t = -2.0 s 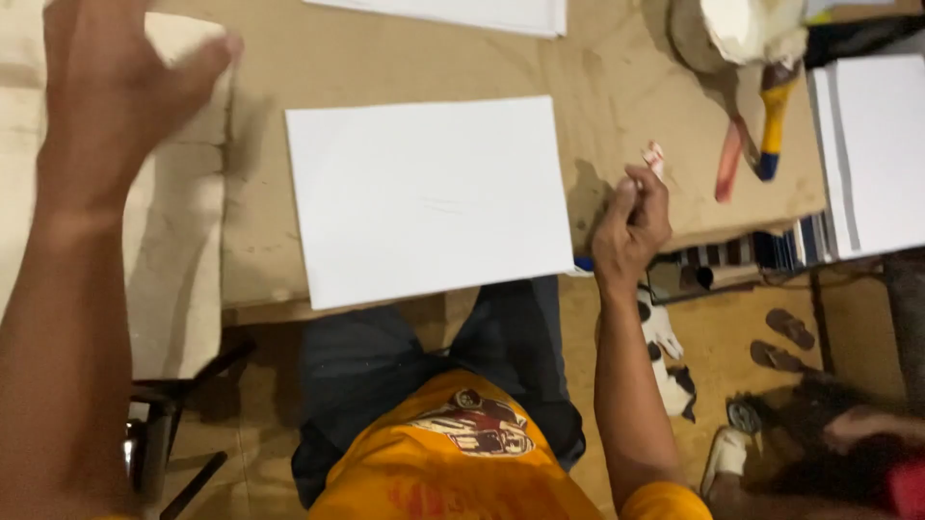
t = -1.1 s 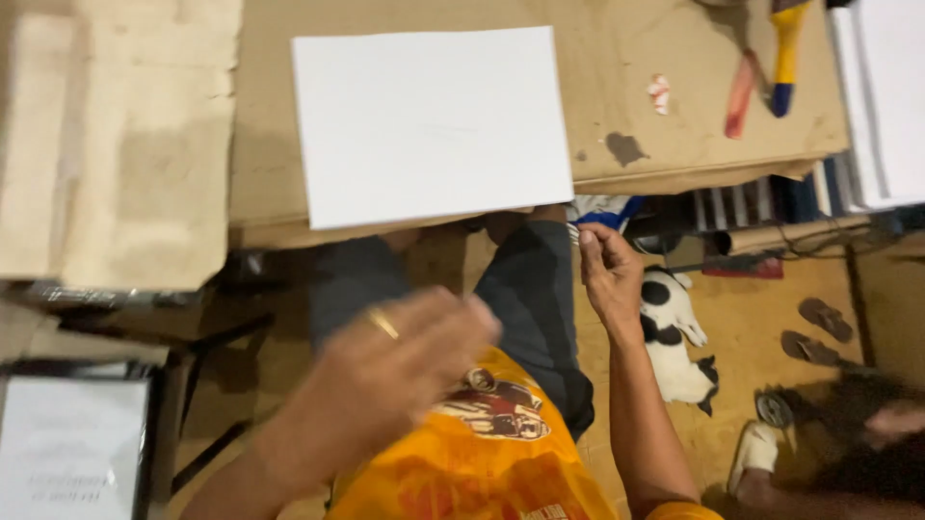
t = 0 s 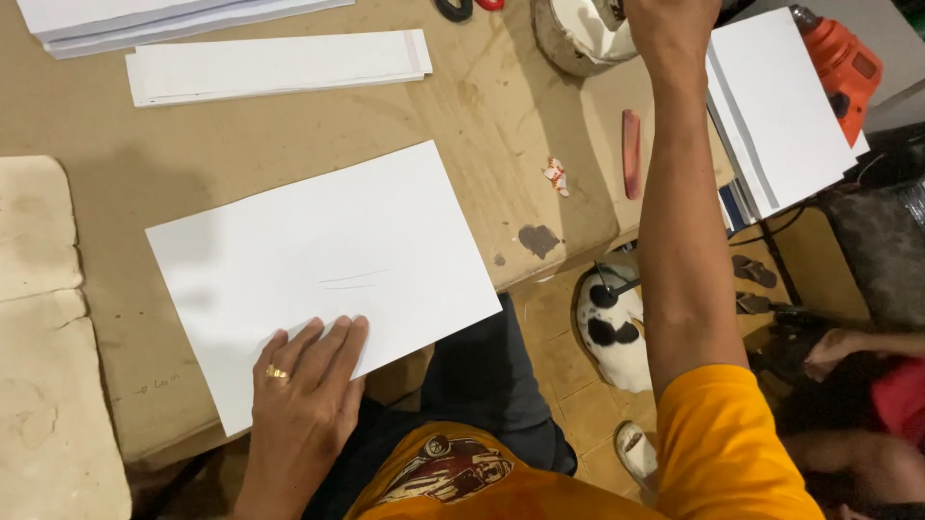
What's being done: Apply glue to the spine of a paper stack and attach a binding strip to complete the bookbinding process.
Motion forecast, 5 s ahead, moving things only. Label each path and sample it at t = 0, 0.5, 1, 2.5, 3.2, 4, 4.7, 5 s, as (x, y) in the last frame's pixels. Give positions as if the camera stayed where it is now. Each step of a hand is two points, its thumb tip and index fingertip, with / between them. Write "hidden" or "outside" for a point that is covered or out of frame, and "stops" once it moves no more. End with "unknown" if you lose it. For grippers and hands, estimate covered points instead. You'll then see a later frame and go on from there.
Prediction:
white paper stack: (324, 277) (324, 277) (324, 277) (337, 302) (336, 312) (365, 304) (361, 308) (361, 316)
yellow and blue glue brush: hidden (643, 5) (648, 35) (583, 394) (620, 367) (507, 439) (436, 514) outside
left hand: (354, 370)/(361, 322) (353, 367)/(360, 323) (353, 368)/(364, 327) (377, 375)/(381, 345) (363, 395)/(372, 361) (323, 411)/(333, 385) (331, 410)/(336, 391) (311, 405)/(332, 396)
right hand: outside/(668, 5) outside/(663, 15) outside (557, 360)/(565, 369) (593, 340)/(605, 346) (483, 417)/(494, 400) (416, 484)/(419, 466) (471, 518)/(468, 503)

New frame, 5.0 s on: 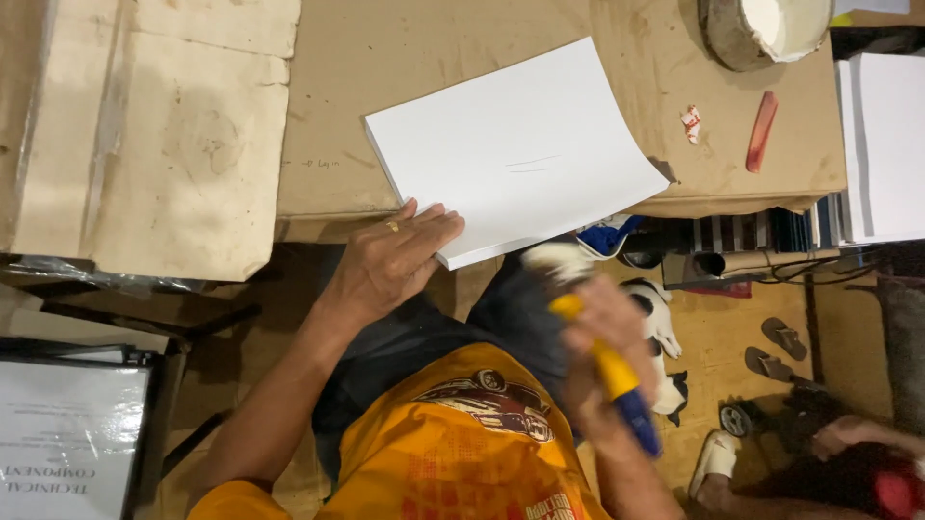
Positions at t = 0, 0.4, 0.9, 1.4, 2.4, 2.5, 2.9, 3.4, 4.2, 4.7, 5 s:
white paper stack: (515, 156) (512, 156) (515, 156) (511, 167) (504, 164) (504, 163) (504, 161) (505, 161) (507, 167) (504, 166) (506, 175)
yellow and blue glue brush: (600, 347) (488, 370) (501, 362) (690, 304) (725, 229) (766, 225) (771, 205) (629, 293) (486, 346) (589, 289) (818, 260)
left hand: (427, 236)/(458, 225) (452, 258)/(459, 226) (447, 251)/(467, 228) (420, 248)/(454, 230) (420, 241)/(431, 227) (419, 241)/(432, 226) (419, 239)/(431, 225) (416, 243)/(434, 226) (418, 252)/(436, 231) (414, 250)/(440, 234) (408, 242)/(428, 223)
right hand: (569, 344)/(573, 327) (472, 371)/(473, 338) (474, 335)/(479, 328) (668, 300)/(679, 293) (691, 220)/(715, 216) (730, 209)/(752, 207) (734, 194)/(756, 190) (604, 269)/(613, 272) (465, 326)/(474, 316) (547, 280)/(569, 270) (779, 240)/(792, 239)

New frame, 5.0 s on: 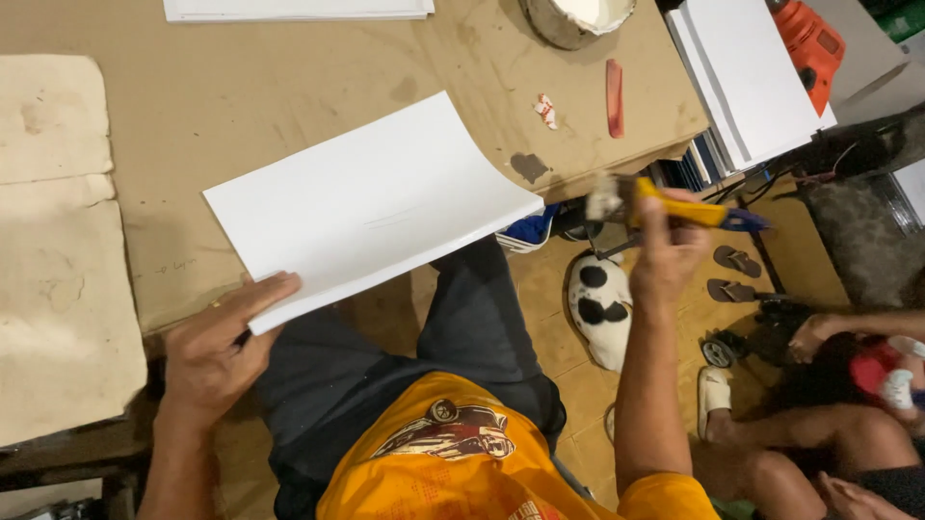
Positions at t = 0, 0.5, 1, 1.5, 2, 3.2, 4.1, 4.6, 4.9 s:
white paper stack: (369, 211) (359, 175) (358, 168) (385, 165) (401, 187) (359, 165) stops
yellow and blue glue brush: (675, 208) (628, 168) (655, 143) (570, 322) (395, 427) (648, 59) stops
left hand: (283, 310)/(293, 286) (270, 274)/(268, 244) (260, 269)/(256, 242) (326, 278)/(321, 255) (392, 289)/(403, 275) (231, 274)/(264, 235) (345, 258)/(376, 235) (477, 223)/(494, 200) (505, 216)/(515, 192)
right hand: (640, 197)/(652, 193) (622, 173)/(617, 160) (645, 152)/(646, 162) (553, 306)/(559, 293) (397, 423)/(383, 403) (584, 90)/(593, 72) (565, 118)/(570, 101) (559, 117)/(608, 73) (558, 111)/(557, 86)

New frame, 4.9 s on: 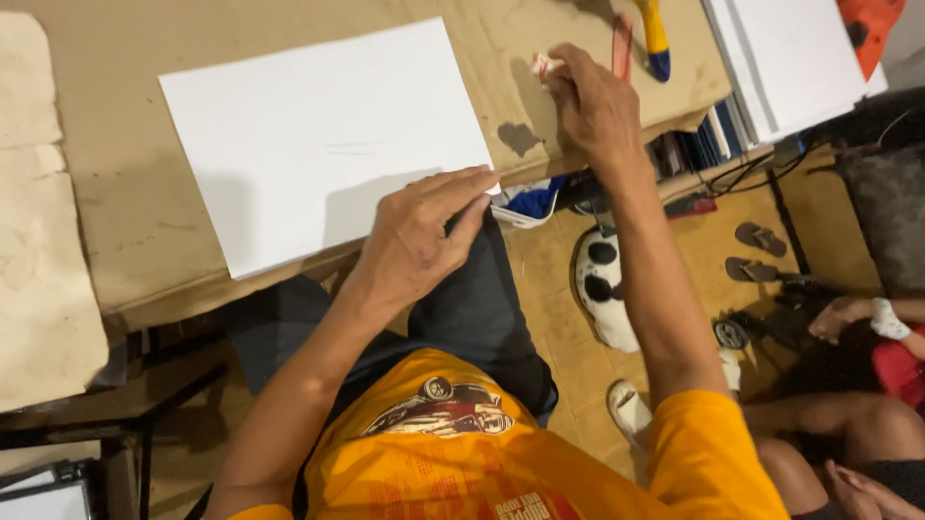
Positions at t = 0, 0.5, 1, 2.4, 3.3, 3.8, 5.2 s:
tiny fabric piece: hidden hidden hidden (518, 212) (495, 213) (494, 201) (497, 198)
left hand: (483, 205)/(495, 179) (477, 197)/(490, 176) (485, 191)/(500, 172) (517, 224)/(514, 209) (483, 240)/(487, 222) (418, 205)/(414, 186) (416, 204)/(413, 186)
right hand: (555, 85)/(554, 57) (564, 80)/(553, 51) (549, 89)/(548, 67) (527, 220)/(558, 190) (502, 215)/(526, 187) (502, 198)/(531, 172) (498, 201)/(519, 185)

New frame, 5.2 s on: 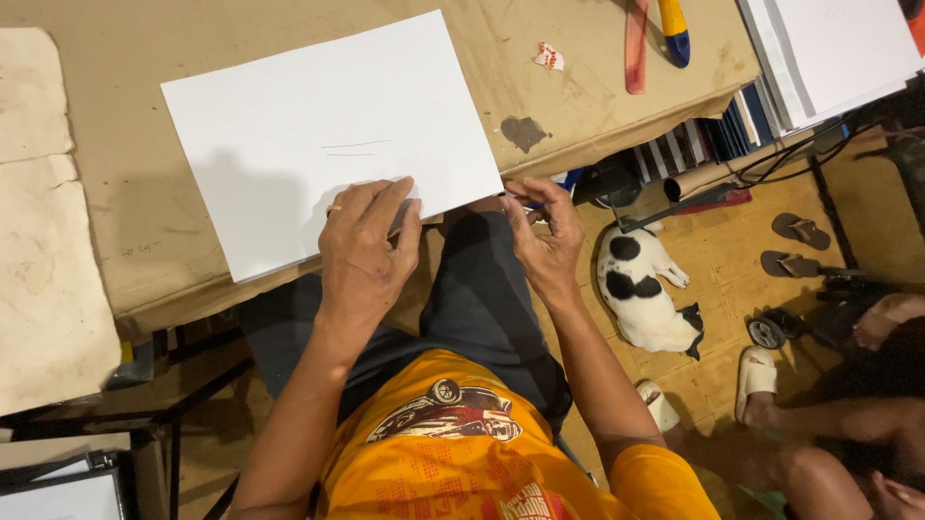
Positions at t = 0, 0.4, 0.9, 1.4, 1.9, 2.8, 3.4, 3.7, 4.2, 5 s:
tiny fabric piece: hidden hidden hidden hidden (547, 89) (369, 254) (243, 296) (251, 281) stops
left hand: (415, 202)/(412, 184) (414, 203)/(412, 184) (412, 204)/(410, 185) (404, 219)/(404, 195) (422, 189)/(434, 170) (363, 261)/(369, 252) (243, 304)/(229, 290) (253, 292)/(237, 277) stops
right hand: (505, 197)/(526, 180) (501, 191)/(519, 174) (499, 184)/(519, 162) (570, 65)/(567, 37) (549, 83)/(571, 46) (486, 171)/(471, 155) (543, 76)/(555, 62) (548, 76)/(557, 63) (546, 83)/(552, 66) (552, 85)/(555, 71)

